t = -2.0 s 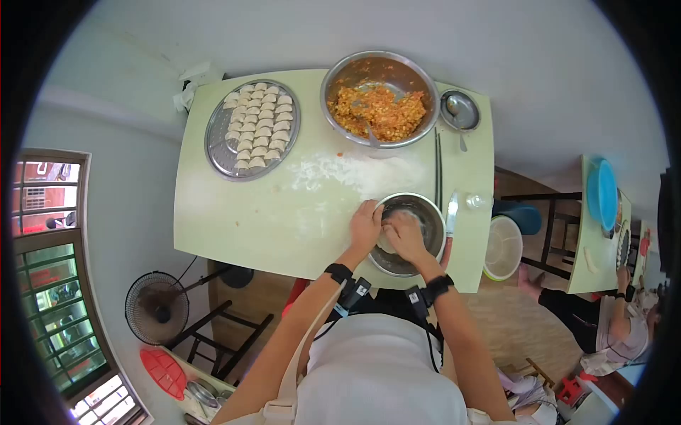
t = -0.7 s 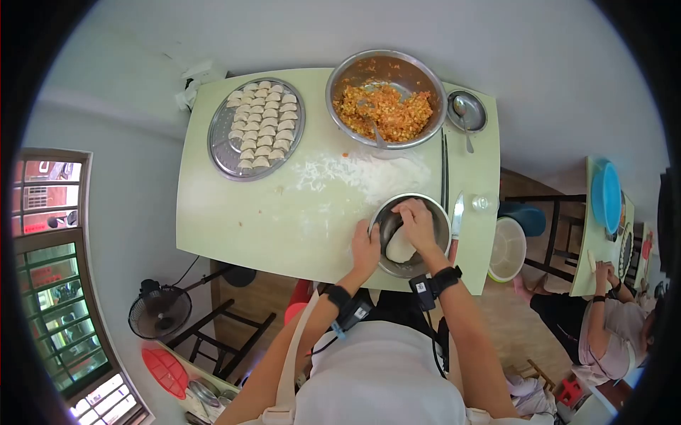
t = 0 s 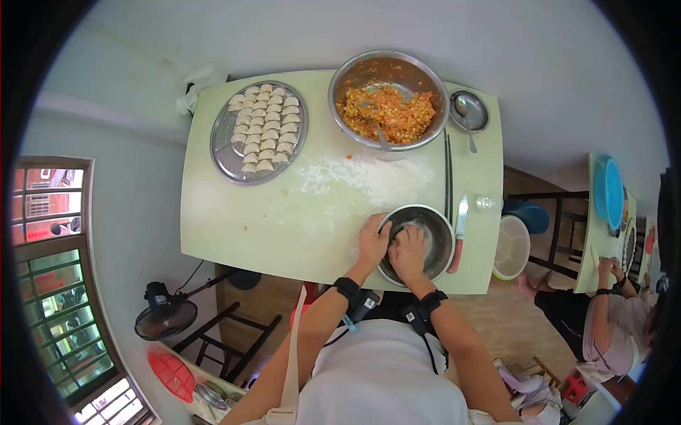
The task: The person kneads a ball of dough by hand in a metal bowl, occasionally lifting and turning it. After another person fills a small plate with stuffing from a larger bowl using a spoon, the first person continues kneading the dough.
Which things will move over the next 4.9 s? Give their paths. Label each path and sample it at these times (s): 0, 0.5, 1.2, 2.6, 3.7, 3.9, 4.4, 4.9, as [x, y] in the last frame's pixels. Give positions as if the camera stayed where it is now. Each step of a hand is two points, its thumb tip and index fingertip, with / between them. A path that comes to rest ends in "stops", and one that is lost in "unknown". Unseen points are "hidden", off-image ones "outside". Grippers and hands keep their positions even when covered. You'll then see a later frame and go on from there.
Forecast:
white dough ball: [406, 252] [407, 244] [417, 242] [404, 231] [400, 228] [405, 231] [410, 256] [403, 233]
medium steel mixing bowl: [415, 244] [415, 242] [416, 239] [414, 230] [413, 224] [411, 227] [410, 235] [411, 233]
left hand: [388, 224]/[386, 215] [388, 223]/[388, 216] [387, 218]/[385, 208] [380, 218]/[379, 211] [380, 217]/[378, 210] [378, 230]/[372, 223] [381, 218]/[379, 207] [381, 216]/[381, 207]
right hand: [392, 246]/[397, 238] [388, 233]/[392, 229] [422, 213]/[415, 220] [387, 213]/[391, 217] [392, 205]/[393, 211] [420, 211]/[419, 207] [399, 229]/[411, 241] [387, 222]/[391, 220]

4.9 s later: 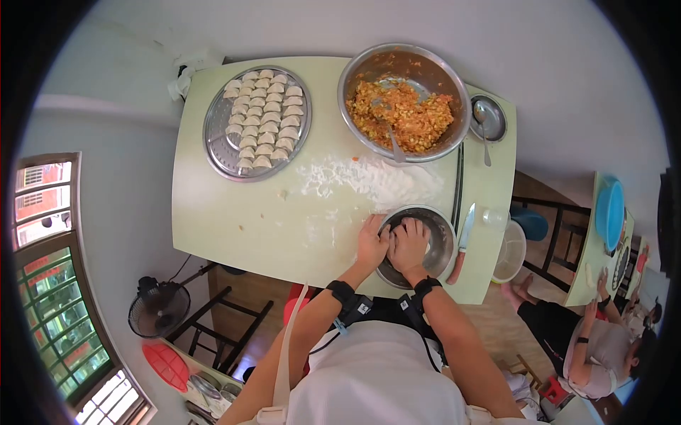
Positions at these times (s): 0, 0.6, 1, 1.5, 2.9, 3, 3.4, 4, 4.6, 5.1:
white dough ball: [409, 246] [412, 264] [410, 255] [413, 241] [404, 247] [413, 254] [419, 273] [410, 282] [404, 269] [411, 275]
medium steel mixing bowl: [416, 246] [416, 243] [416, 242] [415, 243] [413, 242] [411, 250] [409, 257] [410, 262] [410, 261] [412, 250]
left hand: [387, 226]/[386, 217] [388, 224]/[387, 215] [385, 224]/[384, 216] [386, 227]/[384, 219] [378, 236]/[373, 229] [379, 253]/[371, 245] [390, 234]/[389, 222] [386, 239]/[385, 229] [388, 238]/[389, 229] [381, 232]/[379, 225]
right hand: [393, 234]/[397, 232] [405, 247]/[410, 250] [391, 244]/[396, 246] [386, 237]/[392, 238] [394, 222]/[392, 227] [412, 216]/[398, 227] [420, 238]/[422, 238] [401, 261]/[409, 262] [391, 248]/[397, 252] [406, 260]/[410, 267]

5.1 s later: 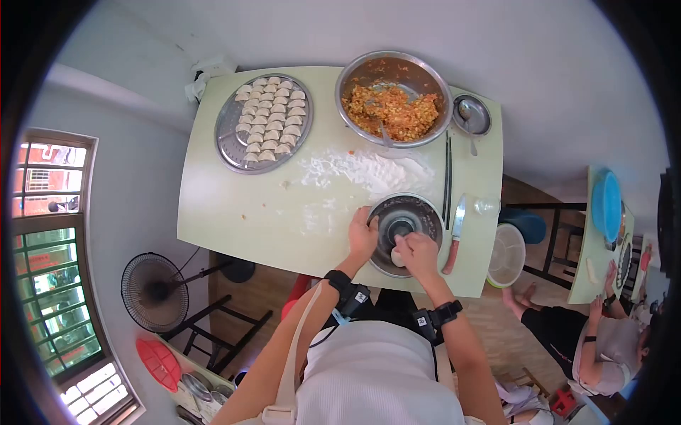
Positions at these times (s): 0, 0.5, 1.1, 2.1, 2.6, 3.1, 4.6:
white dough ball: [403, 256] [403, 244] [405, 230] [408, 256] [402, 250] [399, 243] [404, 241]
right hand: [397, 240]/[402, 249] [385, 230]/[392, 233] [377, 210]/[384, 218] [410, 247]/[417, 241] [397, 214]/[398, 226] [390, 222]/[392, 231] [396, 207]/[398, 214]

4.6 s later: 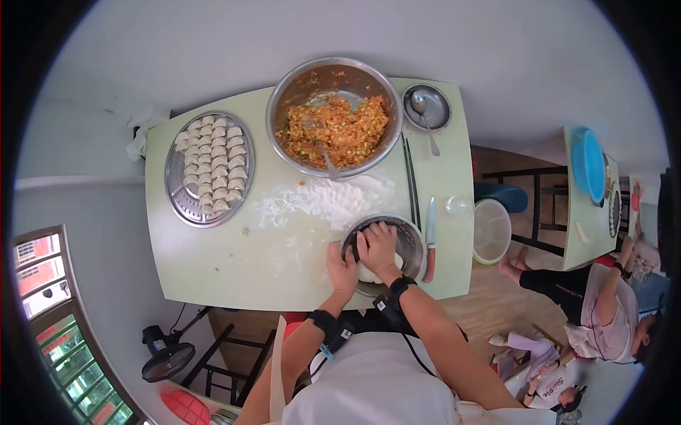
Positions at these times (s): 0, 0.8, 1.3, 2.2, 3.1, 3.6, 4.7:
white dough ball: [377, 267] [382, 258] [385, 253] hidden [376, 261] [390, 262] [383, 273]
left hand: [348, 249]/[344, 244] [348, 244]/[343, 239] [347, 245]/[342, 240] [346, 238]/[341, 232] stops
right hand: [361, 234]/[364, 240] [366, 275]/[372, 273] [358, 244]/[364, 247] [369, 261]/[378, 256] [377, 246]/[379, 253] [366, 252]/[374, 255] [369, 261]/[380, 267]

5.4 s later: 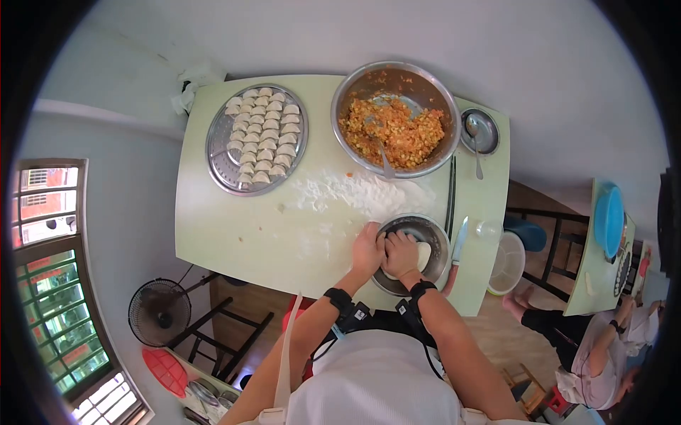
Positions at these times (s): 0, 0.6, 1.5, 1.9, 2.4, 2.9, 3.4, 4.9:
white dough ball: [413, 256] [410, 271] [410, 263] [409, 260] [416, 273] [418, 255] [404, 272] [418, 286]
medium steel mixing bowl: [410, 254] [407, 260] [413, 258] [413, 255] [413, 254] [413, 254] [413, 255] [410, 276]
left hand: [382, 235]/[379, 229] [373, 263]/[367, 254] [384, 241]/[382, 231] [381, 239]/[378, 230] [382, 239]/[380, 232] [382, 238]/[379, 230] [383, 237]/[379, 230] [379, 270]/[370, 260]
right hand: [380, 250]/[385, 246] [399, 246]/[401, 242] [399, 241]/[404, 244] [394, 237]/[402, 242] [400, 261]/[406, 261] [391, 250]/[399, 253] [399, 264]/[406, 267] [405, 253]/[398, 261]

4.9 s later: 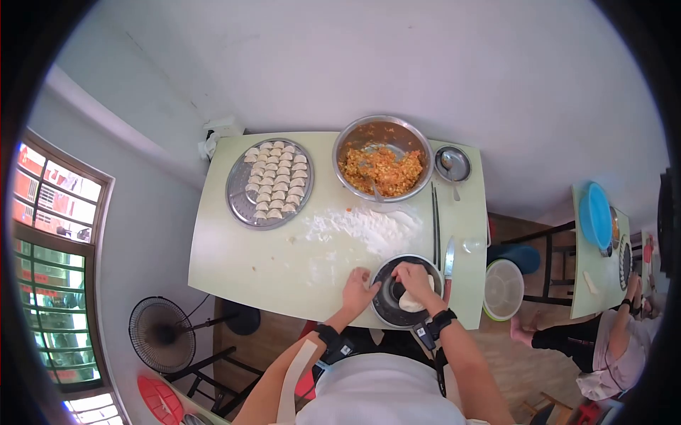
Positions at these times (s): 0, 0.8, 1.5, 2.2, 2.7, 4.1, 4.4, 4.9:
white dough ball: [414, 297] [413, 307] [407, 301] [413, 293] [413, 288] [411, 297] [415, 297] [404, 284]
medium steel mixing bowl: [406, 290] [406, 292] [409, 287] [410, 286] [410, 284] [408, 279] stops
left hand: [378, 287]/[369, 278] [388, 271]/[385, 267] [386, 269]/[384, 265] [387, 269]/[384, 266] [385, 268]/[382, 263] stops
right hand: [399, 268]/[394, 278] [400, 270]/[405, 274] [397, 281]/[401, 281] [393, 278]/[398, 285] [393, 271]/[396, 276] [403, 277]/[409, 284] [400, 284]/[406, 289] [394, 268]/[401, 269]

